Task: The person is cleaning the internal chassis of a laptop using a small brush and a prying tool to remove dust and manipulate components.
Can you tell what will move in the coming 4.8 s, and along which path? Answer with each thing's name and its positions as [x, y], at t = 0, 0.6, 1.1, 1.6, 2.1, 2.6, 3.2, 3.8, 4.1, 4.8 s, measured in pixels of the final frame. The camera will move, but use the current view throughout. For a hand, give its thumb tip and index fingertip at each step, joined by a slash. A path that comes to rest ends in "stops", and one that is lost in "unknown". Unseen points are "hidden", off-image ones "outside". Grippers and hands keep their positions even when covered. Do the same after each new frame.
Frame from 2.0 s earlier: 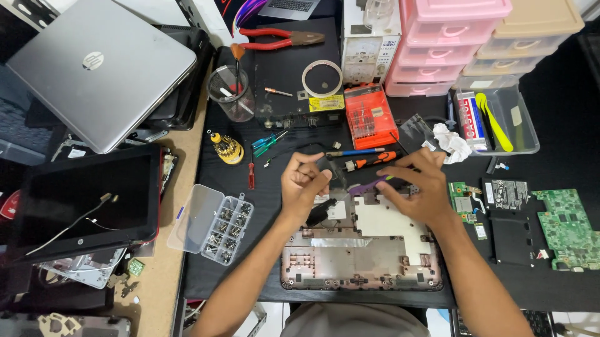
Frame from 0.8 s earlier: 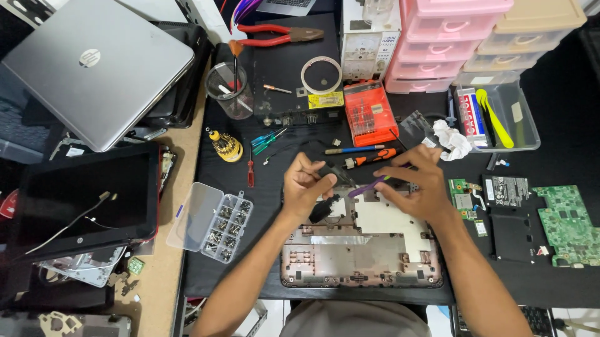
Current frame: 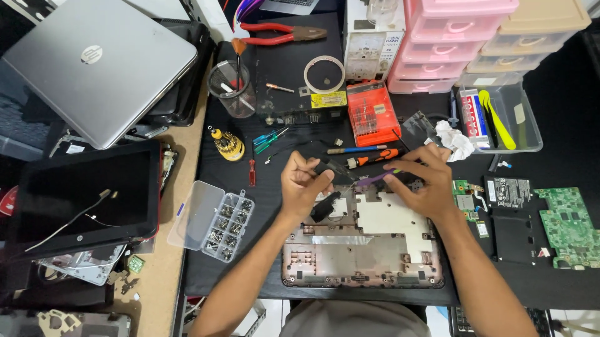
purple toothbrush: [382, 176] [383, 176] [379, 177] [381, 176] [381, 177] [379, 178] [395, 173] [393, 181] [376, 188] [379, 184]
left hand: [329, 172]/[314, 173] [327, 172]/[311, 172] [333, 174]/[318, 174] [328, 172]/[313, 170] [330, 172]/[315, 170] [333, 176]/[318, 173] [330, 175]/[314, 168] [332, 176]/[321, 168] stops
right hand: [383, 176]/[386, 170] [386, 174]/[389, 168] [378, 177]/[381, 172] [383, 177]/[388, 170] [382, 179]/[387, 172] [379, 179]/[383, 172] [398, 170]/[400, 164] [391, 181]/[394, 175] [376, 186]/[380, 180] [379, 185]/[384, 178]

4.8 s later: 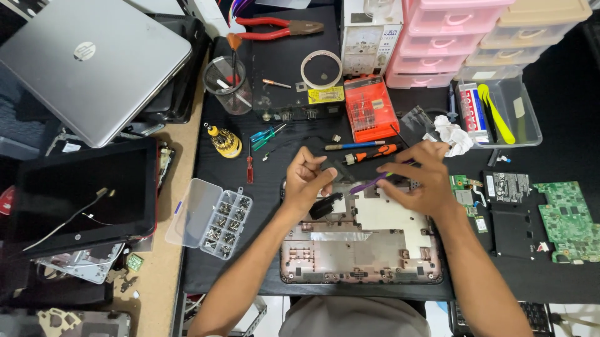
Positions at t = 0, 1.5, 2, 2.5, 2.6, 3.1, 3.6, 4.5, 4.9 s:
black laptop speaker assembly with wires: [337, 172] [335, 177] [338, 179] [336, 180] [335, 181] [343, 187] stops
left hand: [334, 172]/[324, 166] [330, 166]/[318, 172] [334, 169]/[326, 175] [326, 164]/[316, 170] [327, 165]/[315, 170] [340, 177]/[329, 179] stops

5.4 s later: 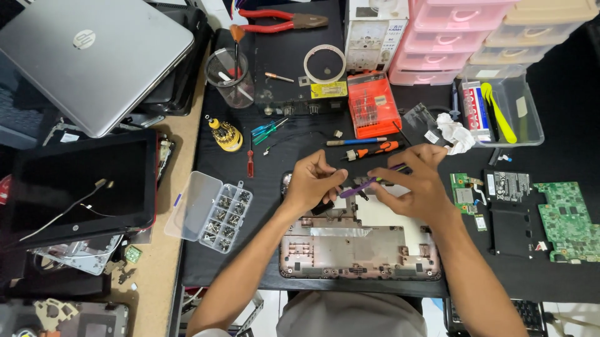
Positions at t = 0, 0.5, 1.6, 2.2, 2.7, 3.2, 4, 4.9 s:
purple toothbrush: [369, 183] [383, 176] [386, 167] [393, 167] [387, 175] [374, 190] [383, 183] [379, 186]
left hand: [343, 175]/[334, 176] [345, 172]/[344, 165] [348, 179]/[342, 162] [351, 179]/[348, 168] [351, 182]/[350, 179] [354, 187]/[357, 182] [353, 187]/[357, 185] [349, 182]/[353, 178]
right hand: [370, 180]/[372, 176] [387, 175]/[388, 169] [389, 168]/[391, 160] [396, 165]/[398, 161] [390, 171]/[393, 165] [372, 192]/[373, 185] [383, 182]/[387, 179] [380, 184]/[381, 180]

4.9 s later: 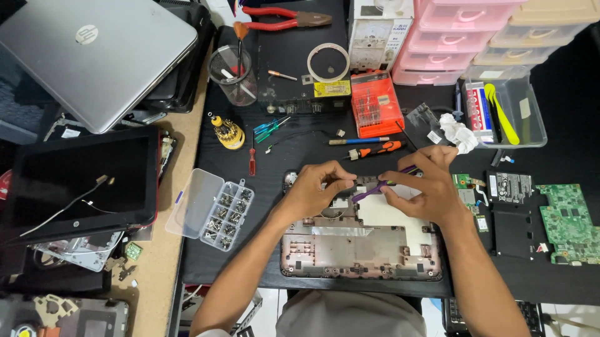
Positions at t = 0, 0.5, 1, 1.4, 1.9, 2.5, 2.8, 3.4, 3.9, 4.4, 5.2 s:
purple toothbrush: [381, 185] [378, 185] [379, 183] [373, 191] [394, 175] [381, 176] [377, 177] [369, 183] [375, 179] [375, 175] [387, 166]
black laptop speaker assembly with wires: [350, 187] [349, 188] [349, 187] [351, 191] [347, 186] [344, 182] [344, 180] [345, 182] [345, 181] [345, 181] [359, 173]
left hand: [351, 181]/[356, 178] [350, 180]/[354, 178] [352, 182]/[356, 179] [354, 188]/[360, 186] [347, 179]/[348, 175] [345, 171]/[345, 166] [345, 170]/[345, 165] [348, 170]/[346, 166] [348, 167]/[347, 163] [347, 169]/[347, 165] [361, 184]/[347, 165]
right hand: [383, 183]/[383, 179] [378, 183]/[379, 178] [381, 181]/[384, 177] [371, 191]/[373, 186] [396, 174]/[400, 168] [384, 179]/[387, 170] [379, 179]/[381, 172] [371, 184]/[372, 178] [374, 182]/[378, 174] [374, 175]/[377, 170] [385, 165]/[393, 158]

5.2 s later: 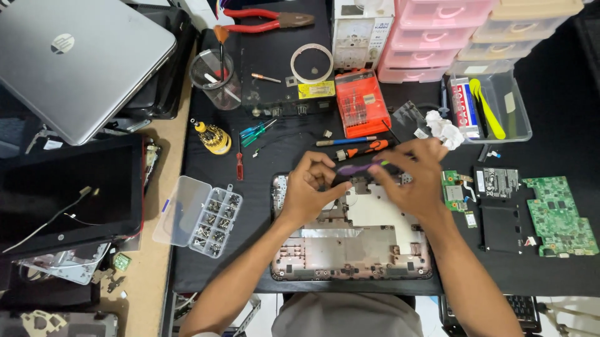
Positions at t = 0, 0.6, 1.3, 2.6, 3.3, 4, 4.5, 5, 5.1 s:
purple toothbrush: [373, 167] [368, 177] [391, 170] [400, 166] [382, 178] [401, 168] [359, 185] [392, 160] [383, 165]
black laptop speaker assembly with wires: [345, 175] [341, 179] [340, 189] [344, 193] [342, 194] [337, 189] [334, 189] [324, 173] [321, 172]
left hand: [347, 186]/[333, 167] [346, 187]/[323, 170] [350, 188]/[332, 187] [352, 196]/[331, 198] [352, 196]/[334, 196] [348, 188]/[332, 190] [348, 190]/[333, 188] [332, 170]/[329, 164] [330, 168]/[325, 163]
right hand: [370, 166]/[378, 159] [374, 172]/[378, 163] [390, 162]/[392, 162] [399, 155]/[402, 160] [377, 169]/[380, 170] [399, 159]/[402, 160] [352, 181]/[367, 178] [392, 155]/[400, 156] [381, 162]/[390, 159]

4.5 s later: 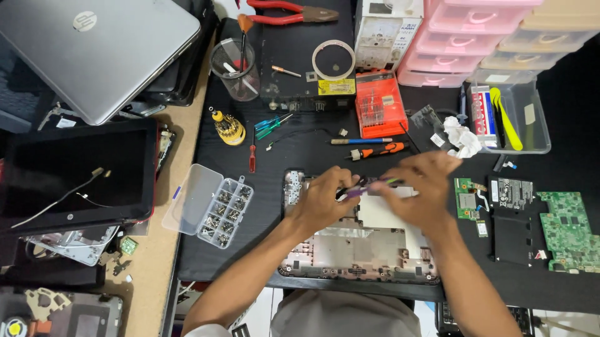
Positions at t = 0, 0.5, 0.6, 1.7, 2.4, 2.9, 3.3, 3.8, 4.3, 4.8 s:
purple toothbrush: [377, 185] [412, 163] [403, 167] [405, 205] [389, 172] [393, 170] [397, 170] [398, 168] [411, 158] [400, 162]
black laptop speaker assembly with wires: [352, 187] [342, 171] [339, 170] [363, 174] [359, 174] [357, 173] [353, 169] stops
left hand: [365, 190]/[351, 186] [351, 168]/[348, 162] [348, 166]/[344, 161] [358, 173]/[361, 163] [357, 171]/[360, 164] [358, 175]/[362, 166] [360, 171]/[357, 179] [352, 171]/[356, 172] [352, 171]/[355, 165] [354, 173]/[352, 161]
right hand: [371, 181]/[386, 179] [413, 158]/[420, 159] [402, 164]/[410, 162] [373, 184]/[374, 173] [388, 171]/[394, 159] [391, 169]/[401, 162] [398, 168]/[403, 163] [400, 165]/[406, 159] [411, 155]/[415, 152] [396, 160]/[403, 158]

